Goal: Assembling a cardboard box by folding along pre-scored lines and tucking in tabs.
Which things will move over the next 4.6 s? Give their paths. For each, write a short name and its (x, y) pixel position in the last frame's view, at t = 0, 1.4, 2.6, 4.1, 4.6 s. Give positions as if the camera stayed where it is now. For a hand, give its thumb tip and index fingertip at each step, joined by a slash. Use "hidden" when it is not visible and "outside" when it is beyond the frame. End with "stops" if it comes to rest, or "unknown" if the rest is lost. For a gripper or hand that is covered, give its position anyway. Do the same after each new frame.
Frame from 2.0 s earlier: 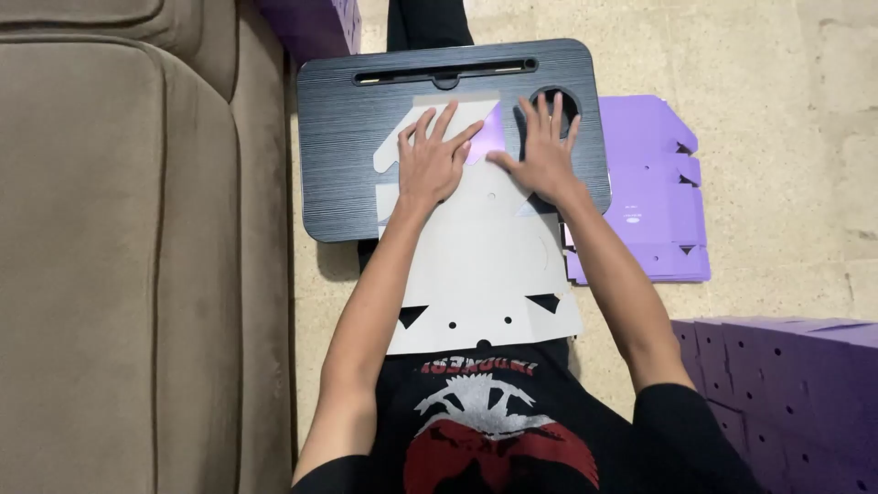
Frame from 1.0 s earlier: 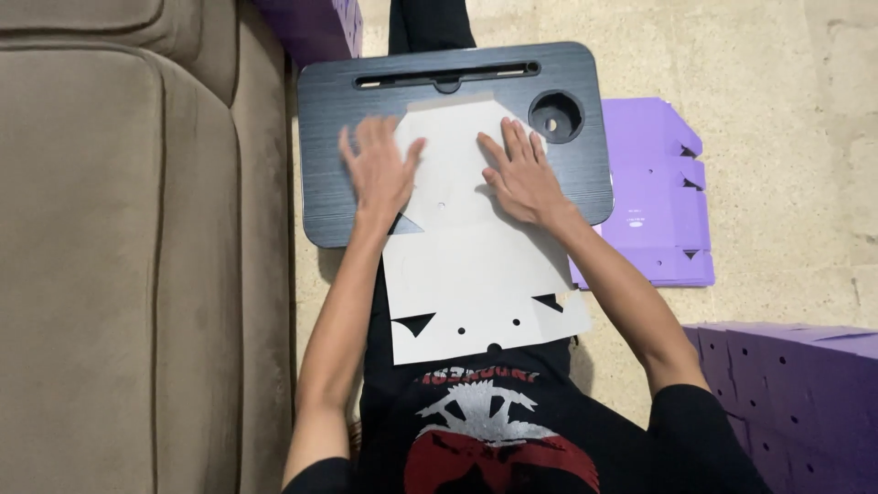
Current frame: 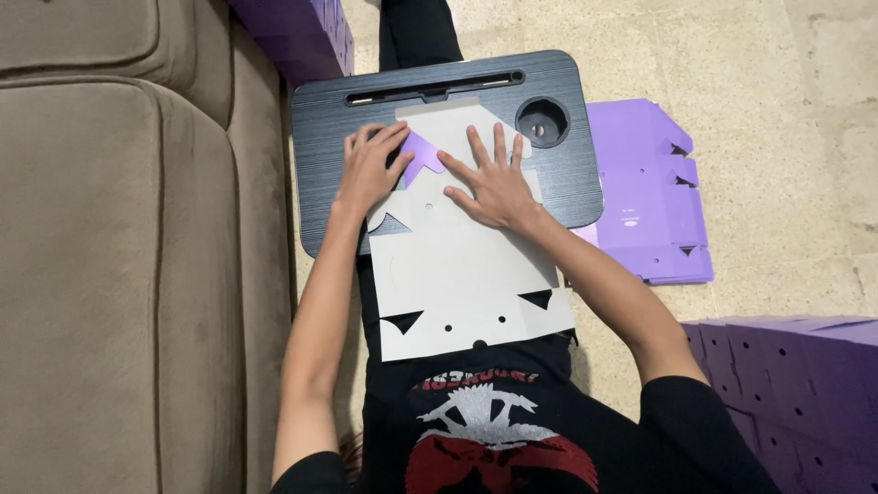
white and purple die-cut cardboard box blank: (458, 228) (458, 228) (456, 211) stops
left hand: (412, 155)/(411, 134) (413, 155)/(412, 135) (383, 165)/(377, 142) (450, 201)/(465, 174) (465, 188)/(445, 138)
right hand: (443, 189)/(438, 153) (446, 191)/(440, 155) (486, 148)/(508, 107) (433, 136)/(466, 60) (454, 134)/(479, 68)

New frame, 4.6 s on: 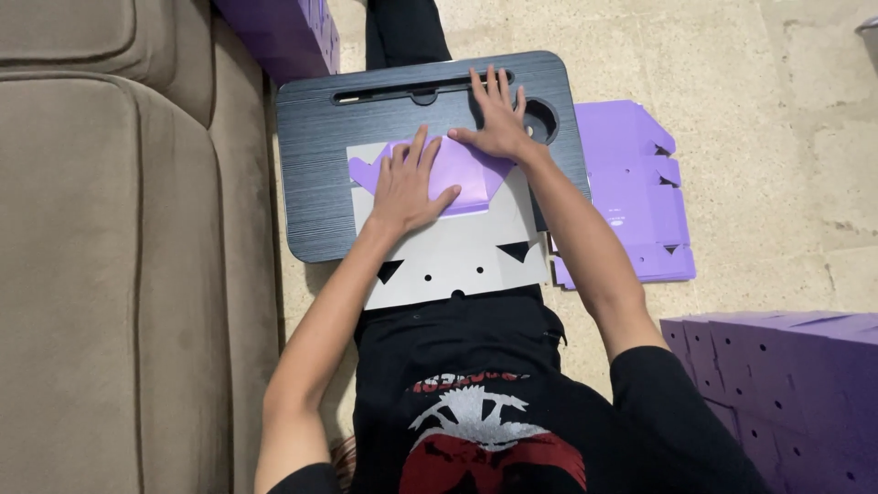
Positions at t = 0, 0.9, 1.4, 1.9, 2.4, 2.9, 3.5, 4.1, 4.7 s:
white and purple die-cut cardboard box blank: (444, 206) (442, 203) (442, 196) (439, 187) stops
left hand: (458, 188)/(438, 138) (454, 226)/(432, 142) (444, 133)/(433, 115) (478, 186)/(480, 166) (478, 186)/(475, 162) (456, 158)/(457, 141) (455, 183)/(461, 149) (445, 171)/(459, 145) (445, 170)/(458, 144)
right hand: (446, 134)/(471, 67) (493, 180)/(504, 152) (507, 230)/(510, 201) (508, 229)/(515, 190) (503, 170)/(519, 143) (475, 174)/(473, 149) (473, 147)/(474, 145) (468, 142)/(488, 87) (472, 172)/(485, 100)

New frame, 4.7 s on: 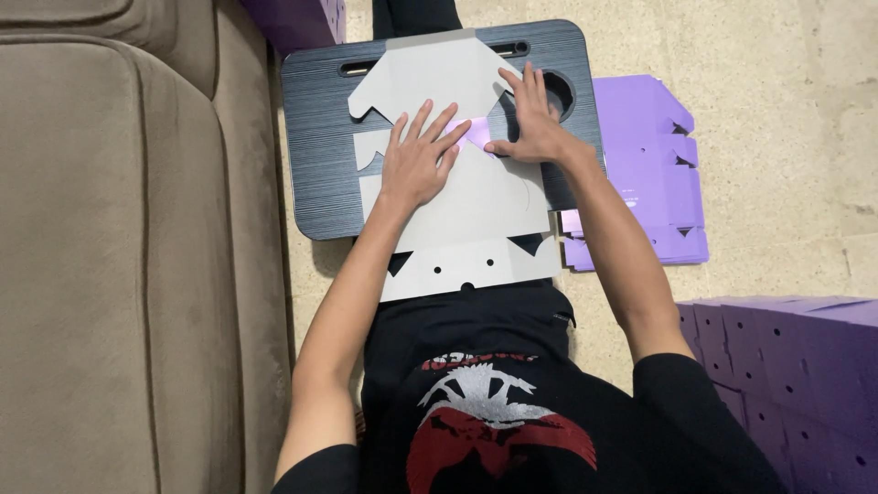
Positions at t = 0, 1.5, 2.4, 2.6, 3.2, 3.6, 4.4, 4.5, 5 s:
left hand: (456, 147)/(471, 120) (455, 147)/(470, 121) (458, 148)/(472, 123) (456, 143)/(472, 118) (457, 146)/(471, 122) (459, 145)/(472, 121) (458, 144)/(472, 120) (458, 145)/(471, 121) (428, 121)/(440, 93)
right hand: (484, 150)/(499, 74) (487, 160)/(503, 73) (486, 149)/(510, 70) (481, 143)/(519, 62) (483, 148)/(516, 74) (487, 154)/(514, 76) (485, 147)/(515, 72) (487, 148)/(507, 71) (424, 201)/(419, 169)

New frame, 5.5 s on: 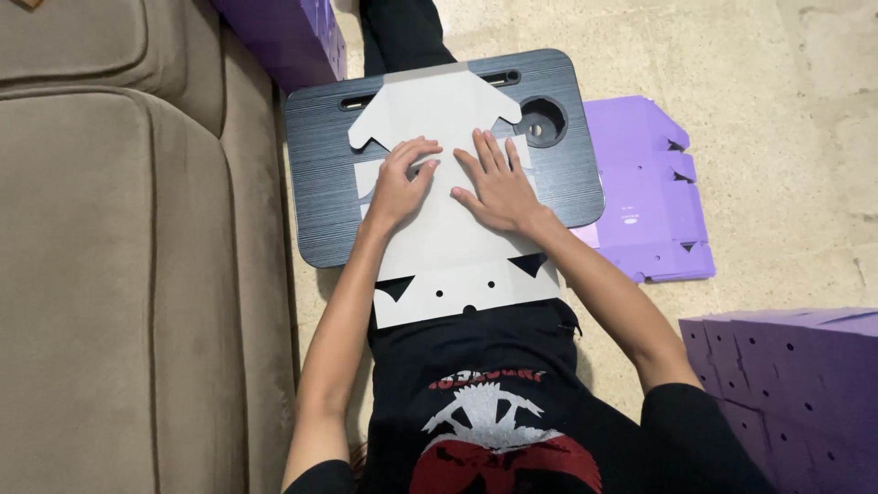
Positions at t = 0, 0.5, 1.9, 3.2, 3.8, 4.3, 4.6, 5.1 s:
left hand: (435, 160)/(444, 150) (382, 193)/(357, 173) (410, 178)/(412, 165) (415, 168)/(414, 165) (417, 177)/(415, 164) (417, 189)/(412, 168) (415, 176)/(414, 169) (414, 193)/(410, 169)
right hand: (448, 189)/(456, 153) (449, 188)/(456, 153) (452, 194)/(437, 172) stops

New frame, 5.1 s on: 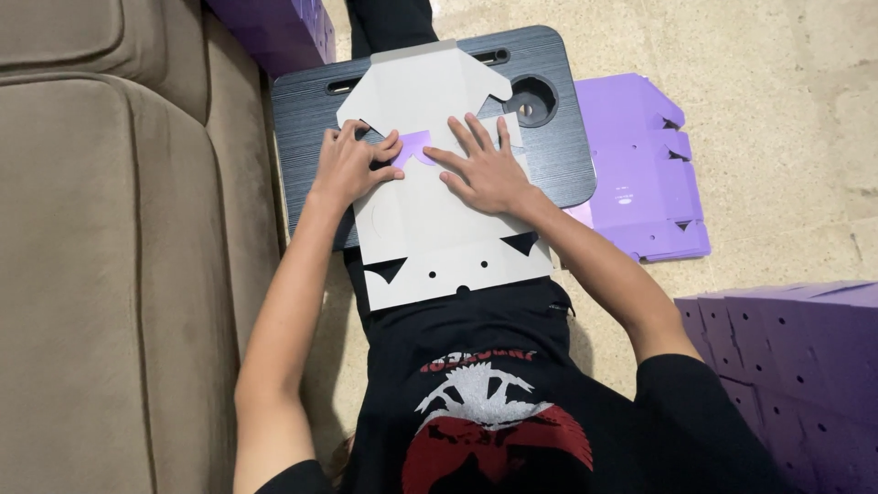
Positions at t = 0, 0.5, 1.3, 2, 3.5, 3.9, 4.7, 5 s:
white and purple die-cut cardboard box blank: (435, 169) (434, 167) (436, 167) (435, 151) (431, 155) (430, 155) (431, 144) (431, 145)
left hand: (402, 175)/(398, 151) (401, 180)/(398, 138) (382, 144)/(386, 107) (484, 212)/(477, 185) (486, 203)/(487, 164) (480, 189)/(478, 159) (461, 145)/(472, 139) (453, 152)/(466, 141)
right hand: (440, 175)/(426, 153) (439, 175)/(426, 146) (439, 168)/(434, 135) (480, 109)/(464, 105) (514, 176)/(523, 141) (516, 162)/(527, 132) (487, 174)/(476, 158) (472, 202)/(454, 180)

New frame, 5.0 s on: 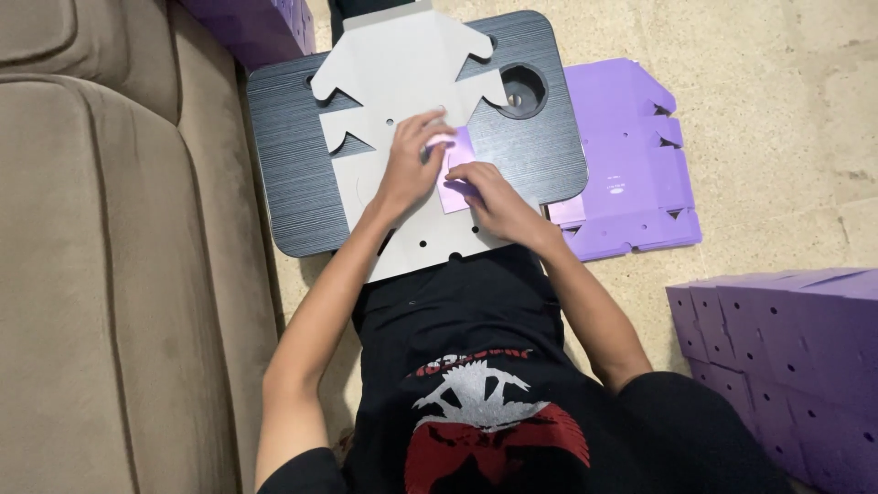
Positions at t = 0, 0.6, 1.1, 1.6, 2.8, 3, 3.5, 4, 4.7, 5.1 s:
left hand: (443, 145)/(456, 133) (467, 203)/(467, 136) (466, 193)/(456, 123) (467, 188)/(459, 122) (469, 189)/(457, 122) (469, 188)/(457, 122) (469, 188)/(457, 123) (470, 189)/(455, 123) (470, 192)/(459, 125) (471, 182)/(456, 128)
right hand: (464, 197)/(444, 175) (463, 179)/(464, 145) (464, 104)/(503, 40) (467, 111)/(489, 44) (478, 182)/(483, 100) (482, 196)/(471, 117) (478, 209)/(467, 127) (488, 248)/(481, 176) (465, 118)/(482, 53) (470, 144)/(476, 75)

